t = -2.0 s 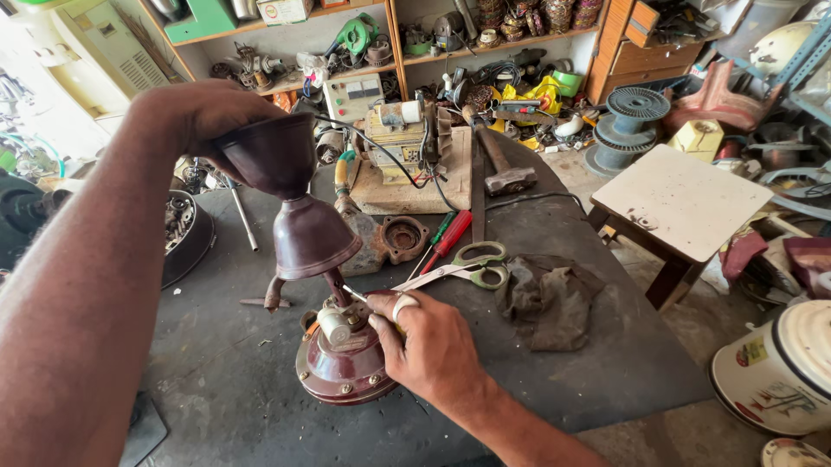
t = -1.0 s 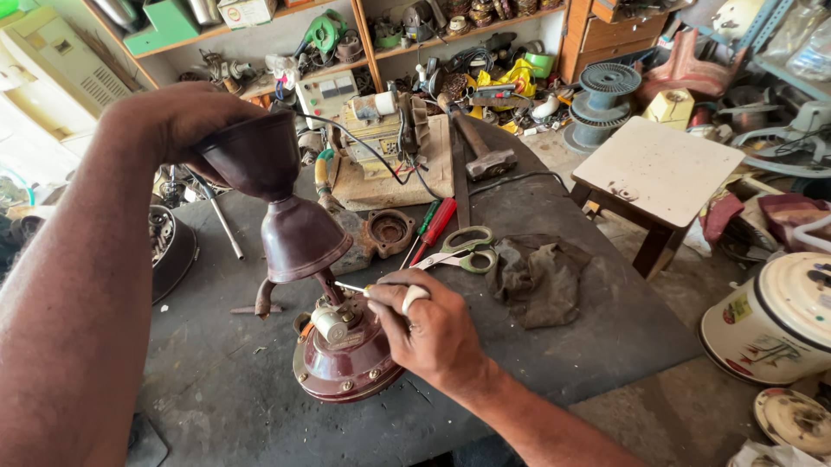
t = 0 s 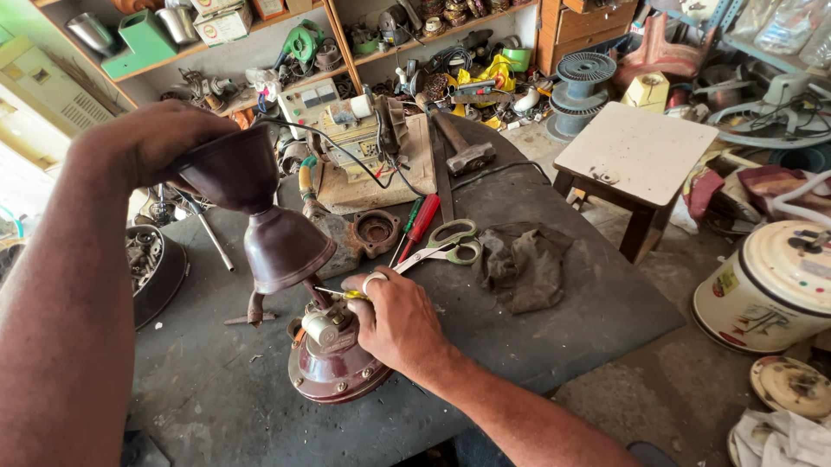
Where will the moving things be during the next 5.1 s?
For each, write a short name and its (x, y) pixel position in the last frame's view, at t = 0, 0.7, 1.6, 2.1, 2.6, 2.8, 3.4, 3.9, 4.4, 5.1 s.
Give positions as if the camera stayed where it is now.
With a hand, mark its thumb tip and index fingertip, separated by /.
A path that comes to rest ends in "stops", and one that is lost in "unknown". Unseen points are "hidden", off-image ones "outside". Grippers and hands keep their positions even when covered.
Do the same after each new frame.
maroon ceiling fan motor with downrod and canopies: (287, 256) (281, 260) (273, 266) (274, 269) (274, 274) (274, 274) (275, 273) (288, 277) stops
small yellow-handled screwdriver: (349, 294) (346, 297) (336, 302) (346, 308) (322, 301) (326, 305) (320, 312) (338, 302) (342, 312) (322, 295)
left hand: (228, 129)/(241, 148) (219, 134)/(236, 144) (214, 139)/(215, 161) (206, 159)/(228, 159) (199, 152)/(217, 163) (201, 149)/(219, 160) (196, 150)/(219, 158) (190, 180)/(224, 167) (202, 156)/(224, 169) (200, 160)/(230, 174)
right hand: (356, 301)/(351, 288) (361, 309)/(346, 288) (347, 311)/(339, 293) (341, 321)/(339, 305) (340, 318)/(332, 313) (332, 322)/(324, 309) (331, 341)/(339, 324) (354, 307)/(343, 297) (343, 324)/(338, 307) (329, 313)/(332, 297)

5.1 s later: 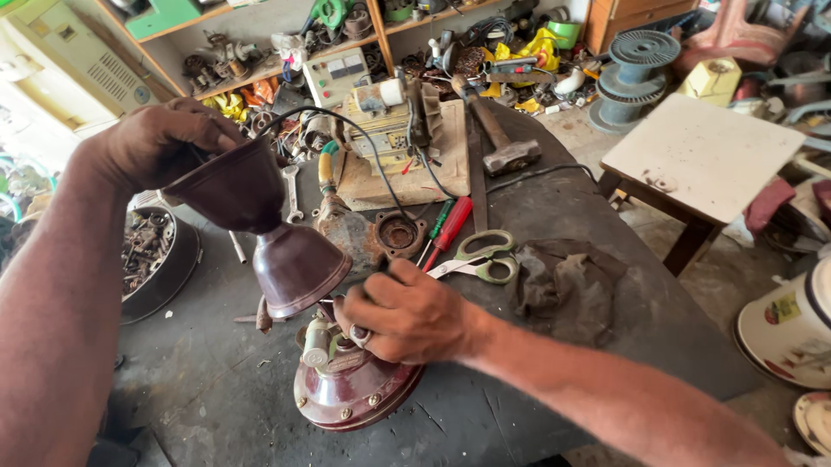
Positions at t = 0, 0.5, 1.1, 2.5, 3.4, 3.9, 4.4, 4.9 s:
maroon ceiling fan motor with downrod and canopies: (300, 272) (309, 271) (320, 265) (366, 230) (365, 243) (349, 255) (379, 232) (391, 228)
small yellow-handled screwdriver: (338, 305) (351, 306) (357, 297) (413, 256) (429, 293) (397, 295) (439, 259) (467, 245)
left hand: (214, 141)/(247, 157) (227, 136)/(256, 146) (242, 135)/(273, 140) (313, 130)/(323, 118) (297, 123)/(307, 114) (282, 133)/(302, 131) (326, 114)/(337, 104) (351, 110)/(356, 108)
right hand: (344, 326)/(347, 307) (361, 322)/(355, 305) (374, 317)/(367, 298) (433, 269)/(418, 249) (421, 302)/(417, 282) (396, 302)/(394, 286) (445, 266)/(436, 256) (474, 246)/(467, 244)

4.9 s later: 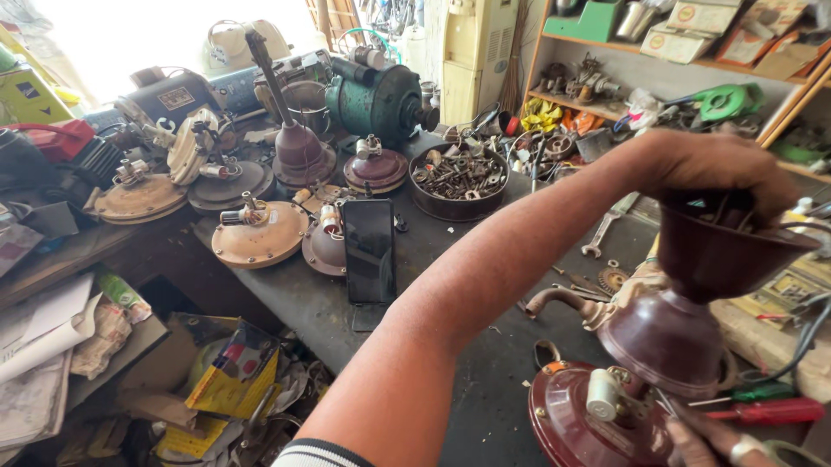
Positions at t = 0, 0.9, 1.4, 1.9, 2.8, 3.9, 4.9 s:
maroon ceiling fan motor with downrod and canopies: (662, 341) (642, 341) (636, 341) (594, 325) (569, 309) (587, 319) (599, 300)
small yellow-handled screwdriver: (675, 415) (655, 426) (654, 423) (627, 404) (618, 385) (628, 395) (687, 405)
left hand: (754, 225)/(753, 225) (723, 207)/(719, 217) (713, 196)/(706, 213) (659, 191)/(668, 195) (627, 171)/(626, 188) (660, 183)/(662, 199) (650, 167)/(634, 187)
right hand: (684, 424)/(674, 413) (644, 418)/(642, 408) (658, 440)/(655, 422) (622, 412)/(626, 390) (598, 385)/(593, 365) (616, 393)/(615, 375) (631, 371)/(651, 365)

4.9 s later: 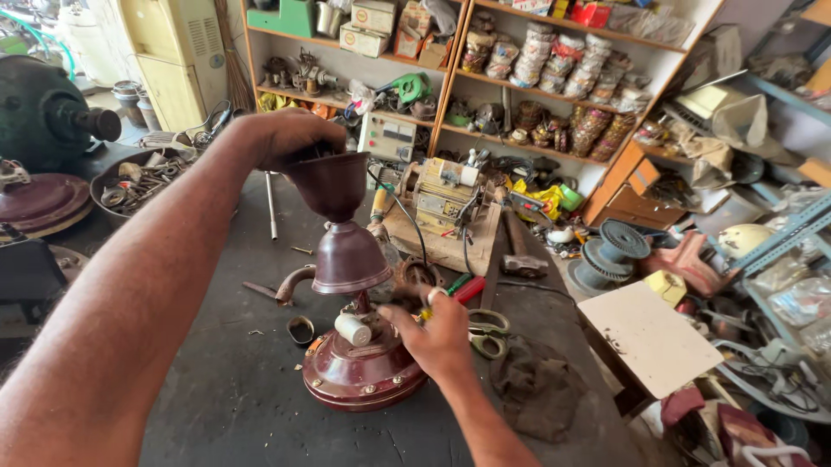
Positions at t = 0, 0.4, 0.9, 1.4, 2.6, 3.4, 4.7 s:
maroon ceiling fan motor with downrod and canopies: (351, 265) (364, 266) (355, 265) (356, 268) (338, 275) (347, 310) (361, 324)
small yellow-handled screwdriver: (421, 315) (403, 309) (390, 318) (393, 317) (380, 310) (391, 346) (401, 357)
left hand: (349, 145)/(346, 163) (367, 142)/(364, 157) (359, 142)/(357, 156) (365, 145)/(358, 160) (339, 159)/(340, 152) (366, 187)/(354, 176) (384, 240)/(391, 223)
right hand: (381, 309)/(395, 299) (381, 299)/(396, 303) (367, 314)/(365, 308) (369, 305)/(374, 308) (347, 307)/(347, 304) (363, 344)/(360, 330) (376, 347)/(373, 340)

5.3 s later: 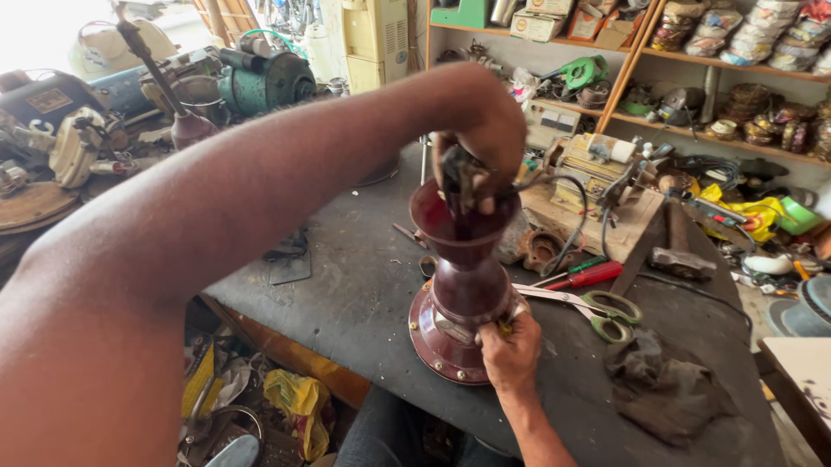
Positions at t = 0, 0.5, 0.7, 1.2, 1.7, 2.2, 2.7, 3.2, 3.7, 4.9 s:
maroon ceiling fan motor with downrod and canopies: (467, 288) (462, 277) (447, 273) (475, 228) (498, 220) (516, 241) (508, 233) (507, 232) (506, 231) (508, 240)
small yellow-handled screwdriver: (505, 328) (485, 327) (476, 328) (501, 314) (530, 275) (530, 325) (504, 321) (533, 325) (513, 309) (524, 312)
left hand: (480, 204)/(471, 186) (511, 203)/(530, 127) (477, 293)/(413, 209) (499, 231)/(457, 182) (496, 234)/(480, 208) (484, 300)/(529, 260) (485, 289)/(517, 246) (473, 290)/(513, 247) (473, 290)/(515, 247) (473, 293)/(507, 259)
right hand: (481, 314)/(485, 291) (463, 314)/(472, 291) (456, 314)/(463, 288) (472, 300)/(474, 298) (505, 262)/(502, 257) (501, 314)/(506, 305) (480, 307)/(484, 297) (517, 325)/(524, 309) (512, 324)/(507, 306) (511, 324)/(516, 302)

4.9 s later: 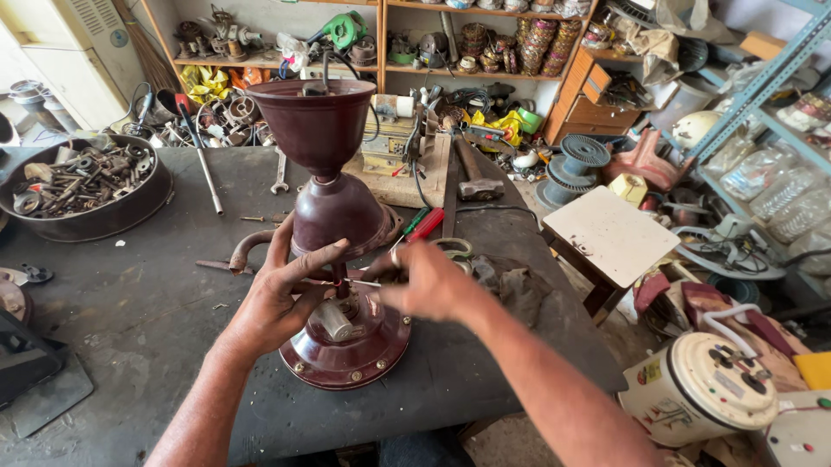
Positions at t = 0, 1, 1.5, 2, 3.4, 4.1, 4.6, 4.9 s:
maroon ceiling fan motor with downrod and canopies: (338, 224) (342, 248) (333, 255) (353, 237) (361, 231) (361, 236) (361, 250) (365, 252)
small yellow-handled screwdriver: (380, 285) hidden hidden (381, 281) (390, 293) (394, 289) (410, 286) (420, 284)
left hand: (325, 291)/(344, 245) (339, 299)/(316, 216) (326, 261)/(322, 225) (339, 245)/(354, 239) (346, 238)/(366, 220) (370, 226)/(374, 180) (392, 237)/(405, 198) (396, 239)/(411, 204)
right hand: (373, 303)/(369, 279) (376, 297)/(371, 286) (371, 308)/(379, 297) (369, 290)/(379, 288) (379, 303)/(373, 284) (389, 298)/(387, 284) (407, 296)/(389, 287) (395, 300)/(390, 292)

